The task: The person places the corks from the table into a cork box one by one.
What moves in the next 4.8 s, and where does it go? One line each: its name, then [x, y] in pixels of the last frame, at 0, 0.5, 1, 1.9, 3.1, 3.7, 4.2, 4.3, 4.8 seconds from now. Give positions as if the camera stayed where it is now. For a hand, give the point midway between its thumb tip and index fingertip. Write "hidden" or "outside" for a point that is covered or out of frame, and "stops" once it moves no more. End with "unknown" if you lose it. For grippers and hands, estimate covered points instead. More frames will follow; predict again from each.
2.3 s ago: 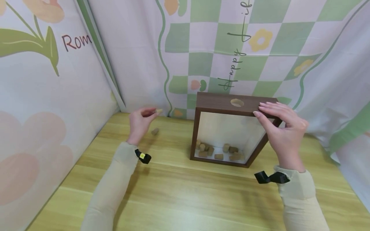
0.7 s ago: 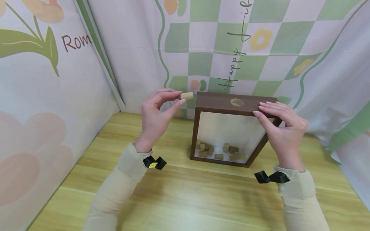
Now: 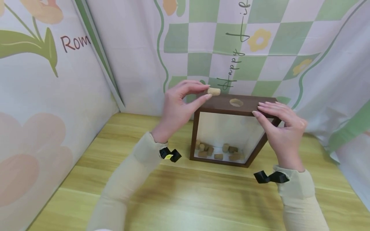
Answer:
small tan cork: [214, 92] [232, 92] [237, 94] [236, 103] hidden hidden hidden hidden hidden
left hand: [217, 92] [235, 90] [243, 91] [243, 95] [183, 96] [165, 118] [162, 126] [161, 127] [162, 130]

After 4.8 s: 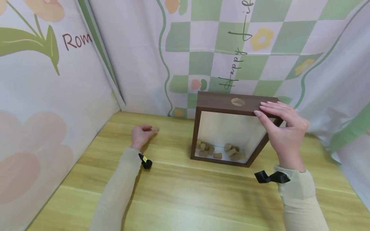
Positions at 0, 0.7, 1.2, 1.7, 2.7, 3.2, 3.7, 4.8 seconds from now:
small tan cork: [156, 131] [154, 127] [158, 111] [166, 95] [199, 91] [216, 91] [233, 91] hidden
left hand: [162, 129] [162, 125] [164, 112] [171, 97] [201, 90] [219, 90] [238, 89] [231, 85]

